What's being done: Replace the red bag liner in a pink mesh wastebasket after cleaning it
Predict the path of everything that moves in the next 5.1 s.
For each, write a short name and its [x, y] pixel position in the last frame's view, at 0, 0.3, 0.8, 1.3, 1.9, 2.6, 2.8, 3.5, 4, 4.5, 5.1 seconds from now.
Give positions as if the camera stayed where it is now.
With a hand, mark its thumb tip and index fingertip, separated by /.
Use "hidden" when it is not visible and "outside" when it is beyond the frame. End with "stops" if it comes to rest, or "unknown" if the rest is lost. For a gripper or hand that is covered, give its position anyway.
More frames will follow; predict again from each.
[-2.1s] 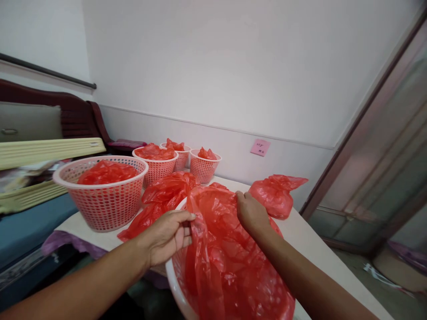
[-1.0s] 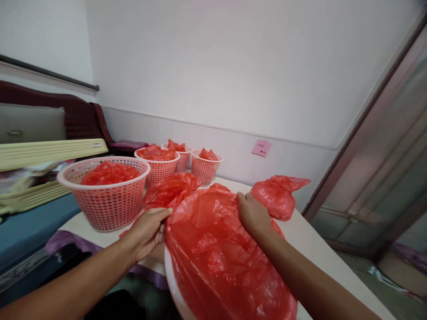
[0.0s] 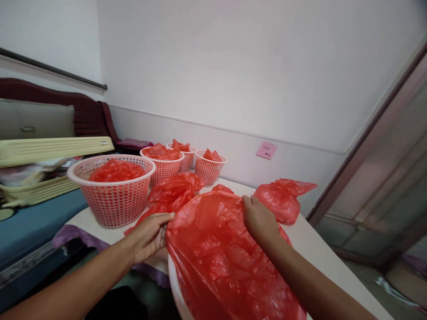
pink mesh wastebasket: [234, 265] [235, 266] [236, 265] [240, 263] [240, 263] [237, 261] [239, 264] [234, 260] [226, 261] [213, 249] [219, 227]
red plastic bag liner: [231, 258] [232, 257] [233, 256] [236, 254] [239, 257] [236, 257] [237, 260] [233, 254] [226, 253] [210, 216] [204, 206]
left hand: [176, 217]/[178, 219] [176, 218]/[181, 218] [184, 223]/[188, 222] [184, 216]/[193, 217] [183, 234]/[191, 227] [186, 263]/[192, 250] [193, 266]/[195, 259] [203, 251]/[199, 263] [191, 242]/[182, 252] [181, 210]/[181, 211] [178, 218]/[178, 219]
right hand: [249, 207]/[245, 204] [249, 207]/[245, 205] [249, 207]/[244, 204] [250, 205]/[247, 204] [253, 204]/[251, 206] [252, 204]/[248, 204] [252, 204]/[249, 204] [255, 206]/[249, 204] [256, 207]/[260, 215] [271, 249]/[267, 249] [240, 282]/[236, 278]

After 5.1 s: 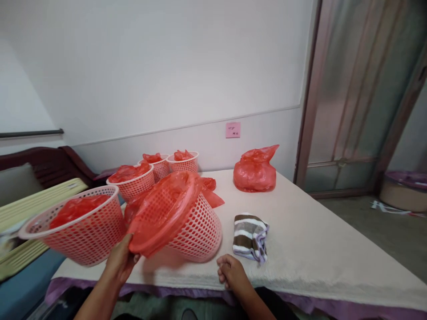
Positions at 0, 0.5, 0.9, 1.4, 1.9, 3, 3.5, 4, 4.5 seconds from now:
pink mesh wastebasket: [185, 224] [186, 226] [187, 229] [189, 232] [189, 232] [185, 239] [184, 240] [184, 235] [185, 230]
red plastic bag liner: [164, 211] [170, 210] [176, 210] [184, 210] [184, 210] [180, 216] [182, 223] [182, 219] [182, 214]
right hand: [220, 264]/[218, 262] [222, 277]/[218, 273] [210, 287]/[207, 282] [210, 291]/[205, 287] [215, 296]/[208, 292] unknown

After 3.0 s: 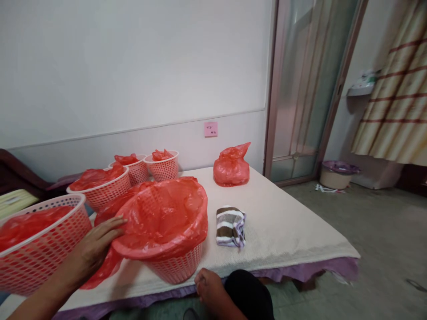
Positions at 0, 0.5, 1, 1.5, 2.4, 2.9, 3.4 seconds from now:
pink mesh wastebasket: [169, 240] [170, 240] [170, 235] [170, 230] [166, 236] stops
left hand: [111, 239]/[125, 234] [169, 213]/[175, 211] unknown

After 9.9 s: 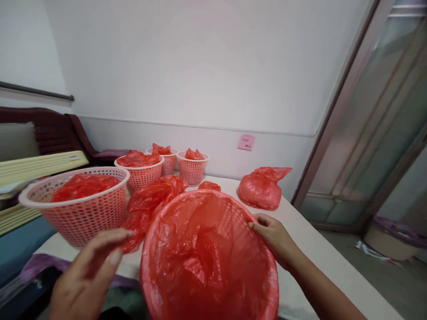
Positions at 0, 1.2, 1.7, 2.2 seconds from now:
pink mesh wastebasket: [208, 260] [196, 279] [207, 267] [196, 283]
red plastic bag liner: [207, 258] [196, 291] [198, 296] [196, 281]
left hand: [119, 249]/[125, 236] [186, 261]/[189, 228] [177, 261]/[176, 260] [174, 213]/[175, 222]

